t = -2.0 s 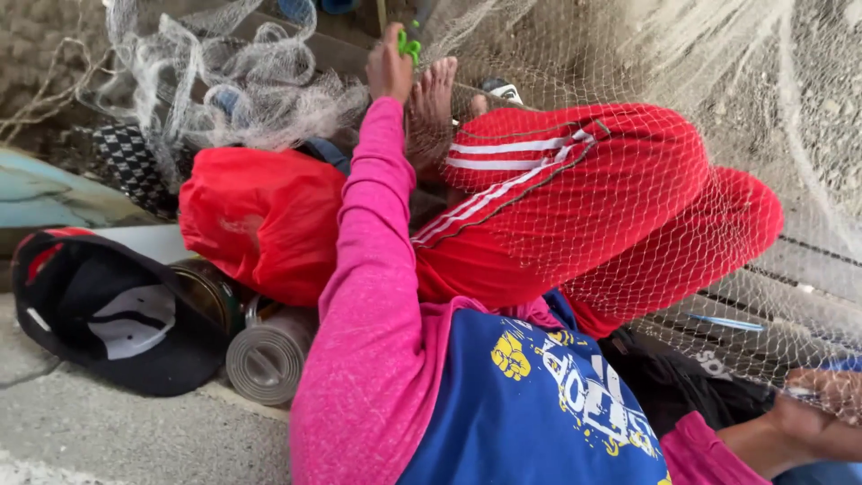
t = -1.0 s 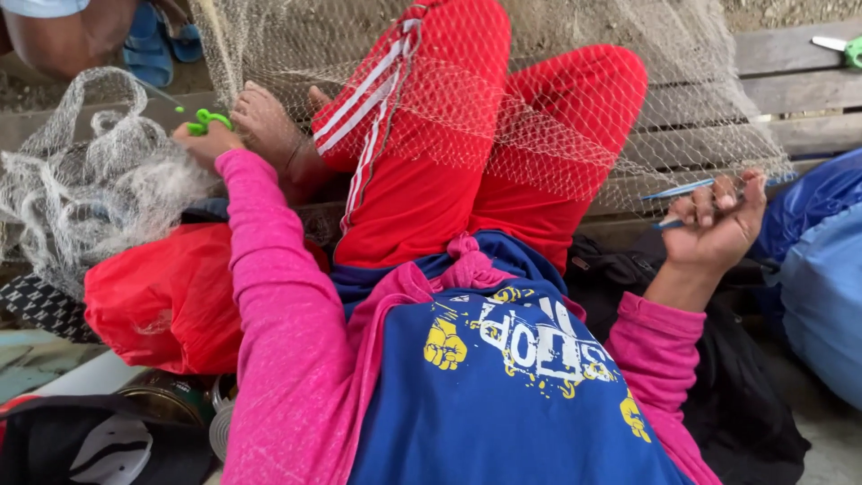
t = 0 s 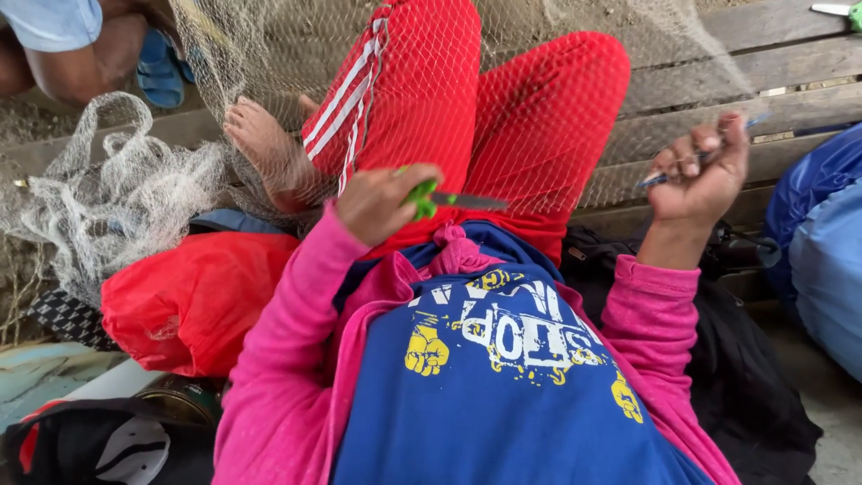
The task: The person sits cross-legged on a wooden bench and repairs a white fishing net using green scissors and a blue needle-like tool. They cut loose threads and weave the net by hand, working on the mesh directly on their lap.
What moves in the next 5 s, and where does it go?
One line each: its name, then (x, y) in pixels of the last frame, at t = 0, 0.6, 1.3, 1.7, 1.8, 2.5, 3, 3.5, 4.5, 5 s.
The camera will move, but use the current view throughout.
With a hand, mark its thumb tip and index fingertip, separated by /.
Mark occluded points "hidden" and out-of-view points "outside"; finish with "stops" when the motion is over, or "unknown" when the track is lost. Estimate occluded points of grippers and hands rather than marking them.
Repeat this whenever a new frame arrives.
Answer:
green-handled scissors: (442, 199) (392, 243) (380, 228) (387, 233) (390, 233) (378, 177) (388, 138) (291, 149) (263, 124) (468, 163)
blue netting needle with twine: (698, 156) (679, 174) (685, 189) (698, 196) (701, 196) (703, 182) (710, 180) (660, 178) (565, 190) (576, 187)
white fishing net: (465, 108) (461, 129) (467, 131) (466, 126) (466, 126) (468, 135) (468, 133) (467, 126) (415, 131) (428, 121)
left hand: (422, 195)/(435, 181) (369, 256)/(390, 233) (349, 240)/(368, 212) (354, 244)/(379, 212) (358, 245)/(383, 214) (375, 191)/(366, 155) (402, 149)/(389, 118) (286, 165)/(275, 137) (273, 150)/(264, 120) (477, 191)/(480, 150)
right hand: (737, 120)/(729, 121) (692, 152)/(688, 151) (705, 168)/(698, 170) (716, 173)/(707, 178) (719, 174)/(709, 179) (732, 160)/(724, 156) (736, 159)/(724, 156) (668, 152)/(665, 156) (561, 169)/(567, 158) (573, 167)/(575, 162)

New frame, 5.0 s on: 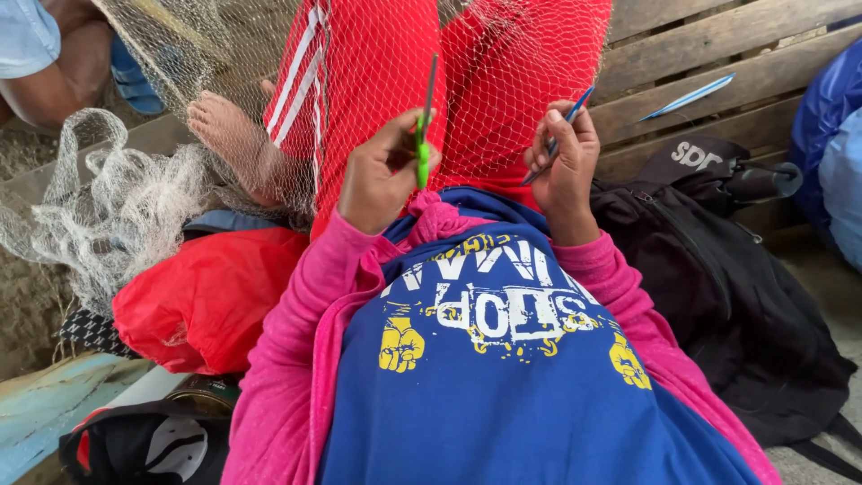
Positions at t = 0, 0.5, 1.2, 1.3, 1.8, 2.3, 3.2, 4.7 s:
green-handled scissors: (424, 129) (418, 148) (427, 152) (423, 143) (457, 148) (483, 135) (460, 145) (482, 145)
blue netting needle with twine: (559, 136) (539, 152) (552, 136) (549, 138) (578, 132) (582, 132) (615, 119) (595, 127)
white fishing net: (377, 88) (375, 91) (381, 81) (380, 76) (388, 74) (400, 59) (414, 66) (421, 57)
left hand: (441, 160)/(435, 113) (433, 169)/(421, 134) (438, 169)/(427, 134) (436, 159)/(424, 124) (432, 157)/(437, 122) (456, 142)/(466, 103) (480, 169)/(480, 129) (453, 146)/(459, 116)
right hand: (553, 114)/(555, 107) (552, 109)/(532, 116) (548, 115)/(542, 114) (546, 116)/(539, 118) (602, 105)/(577, 116) (593, 117)/(578, 128) (625, 96)/(621, 97) (595, 107)/(587, 113)

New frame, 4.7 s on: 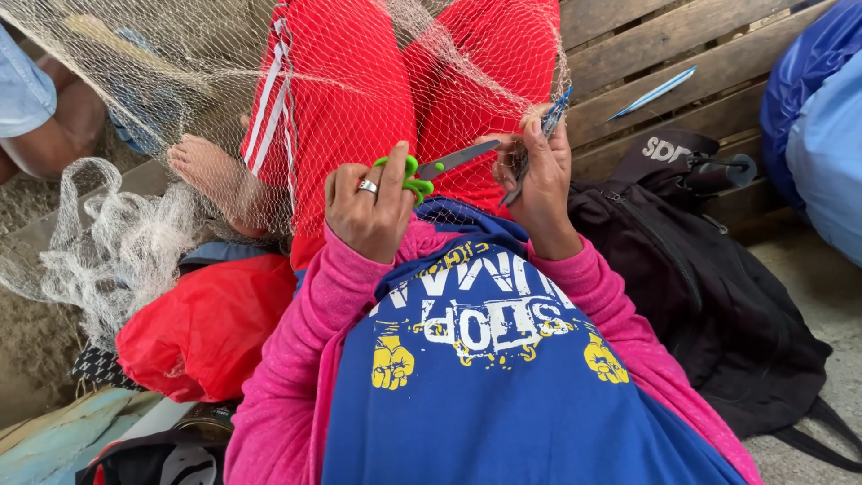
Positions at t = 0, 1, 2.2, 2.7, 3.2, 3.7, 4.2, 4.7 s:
green-handled scissors: (431, 170) (472, 198) (460, 204) (469, 223) (471, 223) (471, 219) stops
blue netting needle with twine: (539, 143) (557, 129) (546, 137) (581, 123) (629, 115) stops
white fishing net: (364, 94) (374, 89) (366, 96) (366, 110) (377, 109) stops
left hand: (405, 173)/(404, 146) (454, 215)/(465, 165) (437, 207)/(446, 171) (447, 234)/(465, 196) (449, 244)/(468, 197) (452, 238)/(471, 195) (452, 240)/(476, 200) (455, 239)/(479, 199)
right hand: (535, 124)/(530, 130) (558, 109)/(549, 115) (546, 106)/(542, 96) (594, 88)/(584, 93) (653, 85)/(642, 82) (656, 87)/(646, 75) (659, 88)/(644, 89) (660, 90)/(645, 95)

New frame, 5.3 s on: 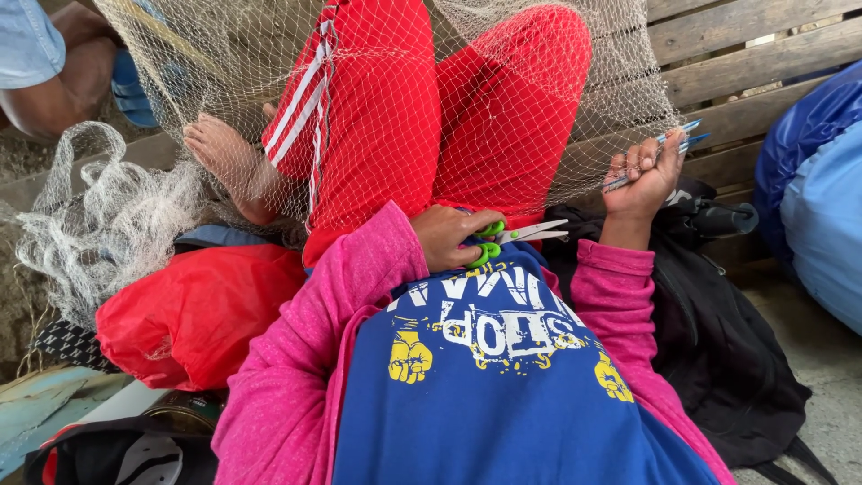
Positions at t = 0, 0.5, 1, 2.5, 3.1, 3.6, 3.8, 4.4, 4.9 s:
green-handled scissors: (505, 237) (506, 242) (525, 228) outside (55, 151) (153, 131) (213, 97) (418, 168) (317, 234)
blue netting needle with twine: (653, 156) (650, 157) (593, 163) (766, 47) (658, 159) (615, 163) (606, 162) (632, 164) (618, 163)
white fishing net: (408, 115) (410, 114) (390, 118) (390, 176) (392, 107) (387, 111) (397, 107) (403, 96) (409, 113)
left hand: (482, 250)/(506, 217) (482, 255)/(502, 225) (517, 246)/(520, 196) outside (87, 156)/(53, 146) (174, 139)/(142, 127) (225, 111)/(200, 92) (408, 152)/(413, 143) (332, 213)/(314, 210)
right hand: (682, 134)/(660, 150) (681, 137)/(666, 138) (605, 136)/(602, 129) (750, 52)/(788, 8) (674, 127)/(680, 126) (627, 131)/(628, 128) (615, 132)/(617, 132) (641, 136)/(640, 133) (630, 133)/(630, 130)

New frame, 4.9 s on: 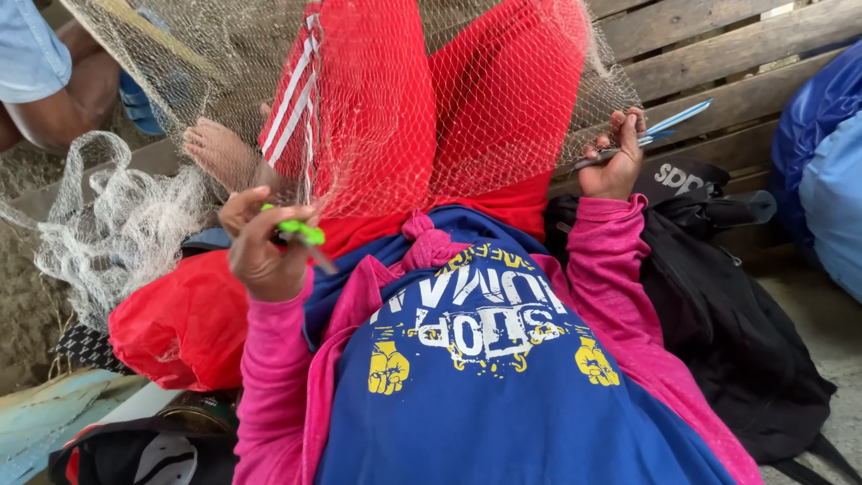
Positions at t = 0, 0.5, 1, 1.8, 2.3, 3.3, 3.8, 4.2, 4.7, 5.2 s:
green-handled scissors: (303, 236) (307, 238) (79, 215) (160, 122) (168, 148) (177, 144) (196, 153) (177, 160) (156, 174) (392, 230)
blue netting needle with twine: (622, 150) (616, 147) (579, 150) (503, 164) (540, 159) (493, 167) (500, 166) (463, 153) (441, 144) (447, 142)
white fishing net: (397, 108) (389, 123) (363, 110) (353, 109) (362, 103) (343, 113) (356, 105) (351, 108) (316, 111) (324, 123)
left hand: (318, 214)/(300, 211) (307, 244)/(305, 219) (97, 219)/(65, 211) (175, 131)/(152, 125) (191, 158)/(180, 143) (197, 157)/(195, 153) (214, 164)/(210, 158) (200, 160)/(175, 158) (185, 176)/(158, 161) (372, 222)/(383, 195)
right hand: (634, 118)/(634, 115) (630, 117)/(629, 112) (596, 119)/(598, 110) (505, 128)/(504, 129) (545, 127)/(541, 127) (476, 183)/(461, 169) (501, 131)/(492, 133) (432, 157)/(431, 149) (418, 120)/(422, 127) (413, 139)/(410, 137)

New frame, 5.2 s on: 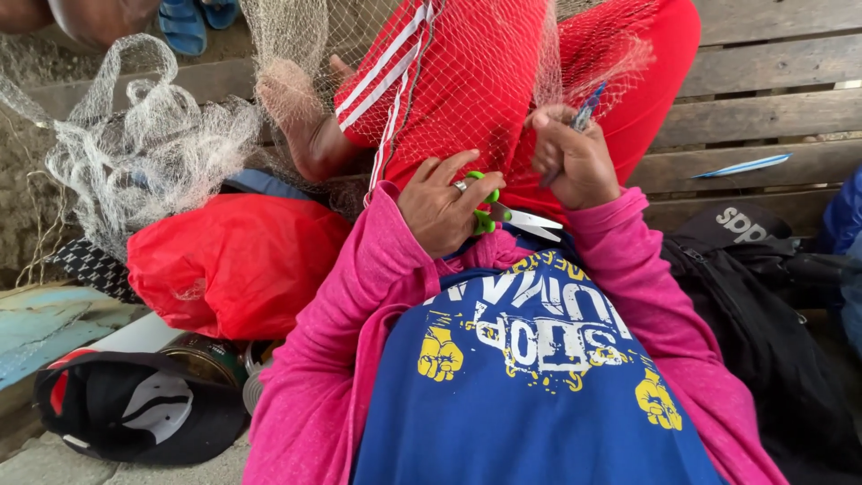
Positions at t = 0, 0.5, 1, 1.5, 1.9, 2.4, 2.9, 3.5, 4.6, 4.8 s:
green-handled scissors: (501, 213) (514, 216) (514, 220) (511, 208) (483, 169) stops
blue netting needle with twine: (574, 132) (547, 136) (556, 131) (559, 141) (571, 146) stops
left hand: (478, 199)/(503, 173) (483, 202)/(508, 180) (482, 212)/(512, 189) (487, 215)/(509, 181) (496, 212)/(493, 177) (493, 212)/(496, 195) (490, 213)/(495, 194) (491, 216)/(498, 188) (487, 206)/(497, 173) (486, 210)/(499, 177)
right hand: (537, 121)/(533, 118) (529, 111)/(520, 110) (539, 103)/(524, 102) (553, 113)/(543, 117) (567, 115)/(557, 118) (574, 116)/(563, 118) (574, 114)/(564, 119) (575, 116)/(566, 118) (567, 121)/(556, 123) (569, 121)/(560, 122)

